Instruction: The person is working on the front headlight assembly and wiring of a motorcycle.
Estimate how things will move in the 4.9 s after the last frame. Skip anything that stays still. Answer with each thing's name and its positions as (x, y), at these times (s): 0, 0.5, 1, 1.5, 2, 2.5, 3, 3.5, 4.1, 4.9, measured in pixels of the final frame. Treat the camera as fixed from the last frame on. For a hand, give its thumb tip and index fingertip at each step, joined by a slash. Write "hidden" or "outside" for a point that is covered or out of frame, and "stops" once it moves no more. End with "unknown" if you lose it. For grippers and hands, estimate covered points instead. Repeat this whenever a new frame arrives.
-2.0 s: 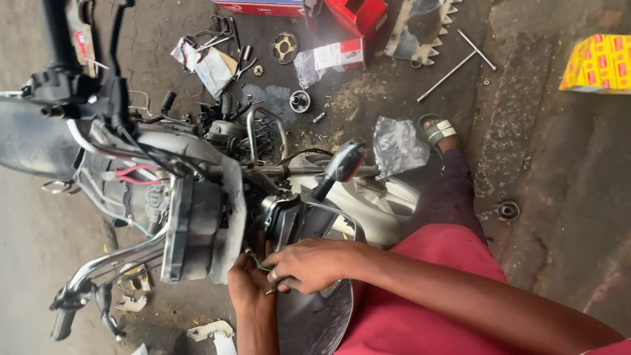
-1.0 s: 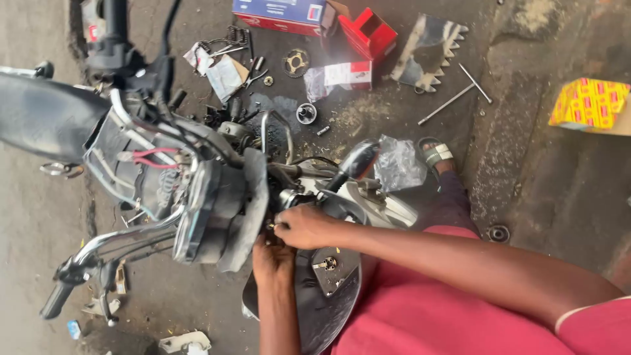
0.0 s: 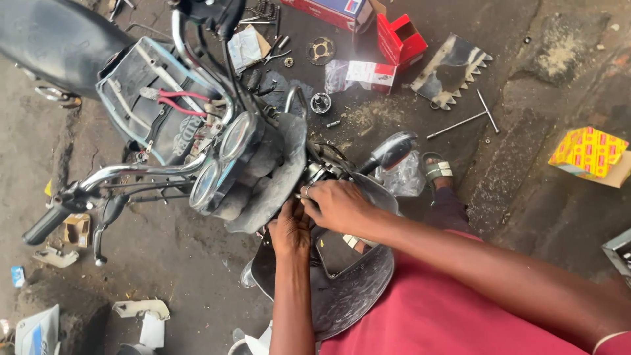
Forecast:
right hand: (306, 203)/(305, 192) (305, 209)/(306, 200) (302, 206)/(303, 199) (298, 208)/(303, 192) (298, 205)/(303, 200) (297, 203)/(304, 198) (305, 200)/(310, 198) (306, 196)/(314, 197) (310, 194)/(318, 199) (310, 198)/(320, 195)

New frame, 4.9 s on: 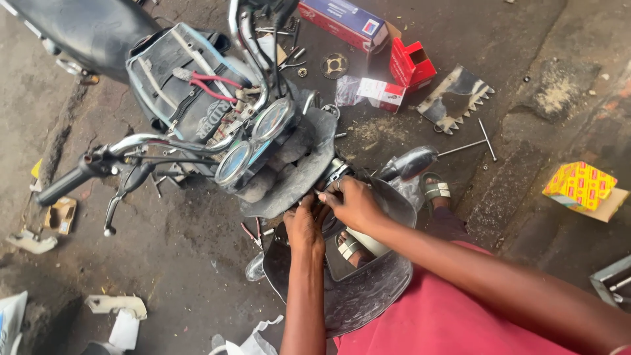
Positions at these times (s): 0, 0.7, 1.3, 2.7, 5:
left hand: (309, 195)/(308, 195) (315, 191)/(316, 188) stops
right hand: (322, 197)/(331, 196) (326, 196)/(330, 196) (327, 194)/(331, 193) (332, 189)/(336, 188) unknown

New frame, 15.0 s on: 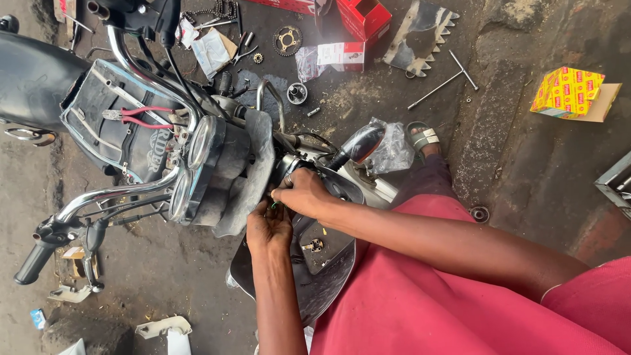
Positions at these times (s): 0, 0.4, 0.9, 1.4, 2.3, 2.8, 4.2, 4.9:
left hand: (263, 202)/(268, 196) (266, 198)/(269, 189) (268, 195)/(269, 183) (268, 197)/(271, 190) (267, 199)/(261, 192) (272, 196)/(267, 190) (270, 197)/(275, 192) (269, 199)/(277, 188)
right hand: (275, 195)/(281, 197) (275, 194)/(282, 195) (272, 200)/(275, 197) (274, 199)/(274, 195) (268, 192)/(275, 186) (277, 197)/(280, 193) (270, 210)/(276, 200) (269, 208)/(275, 200)

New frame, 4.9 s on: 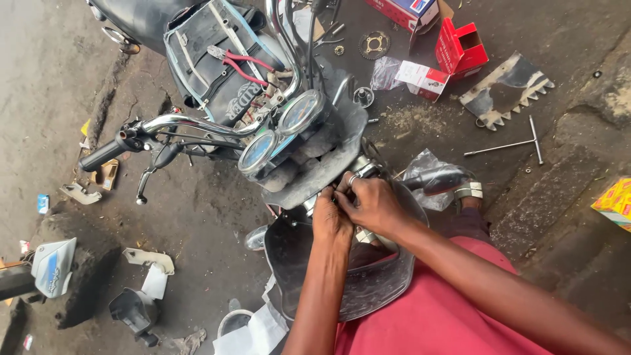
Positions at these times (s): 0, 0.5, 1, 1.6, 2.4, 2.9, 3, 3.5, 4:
thin green and black wire with metal connectors: (334, 195) (335, 194) (335, 201) (333, 205) (353, 184) (351, 188) (350, 187) (332, 198) (381, 171)
left hand: (329, 185)/(340, 178) (328, 184)/(339, 174) (323, 185)/(326, 181) (327, 205)/(324, 203) (323, 210)/(324, 209) (317, 211)/(321, 213) (317, 210)/(323, 212) (301, 210)/(299, 204) (320, 207)/(316, 204)
right hand: (338, 194)/(345, 189) (338, 193)/(345, 186) (344, 209)/(345, 199) (343, 205)/(341, 199) (382, 156)/(381, 150) (362, 159)/(369, 168) (362, 155)/(372, 166) (351, 179)/(349, 177) (386, 112)/(382, 115)

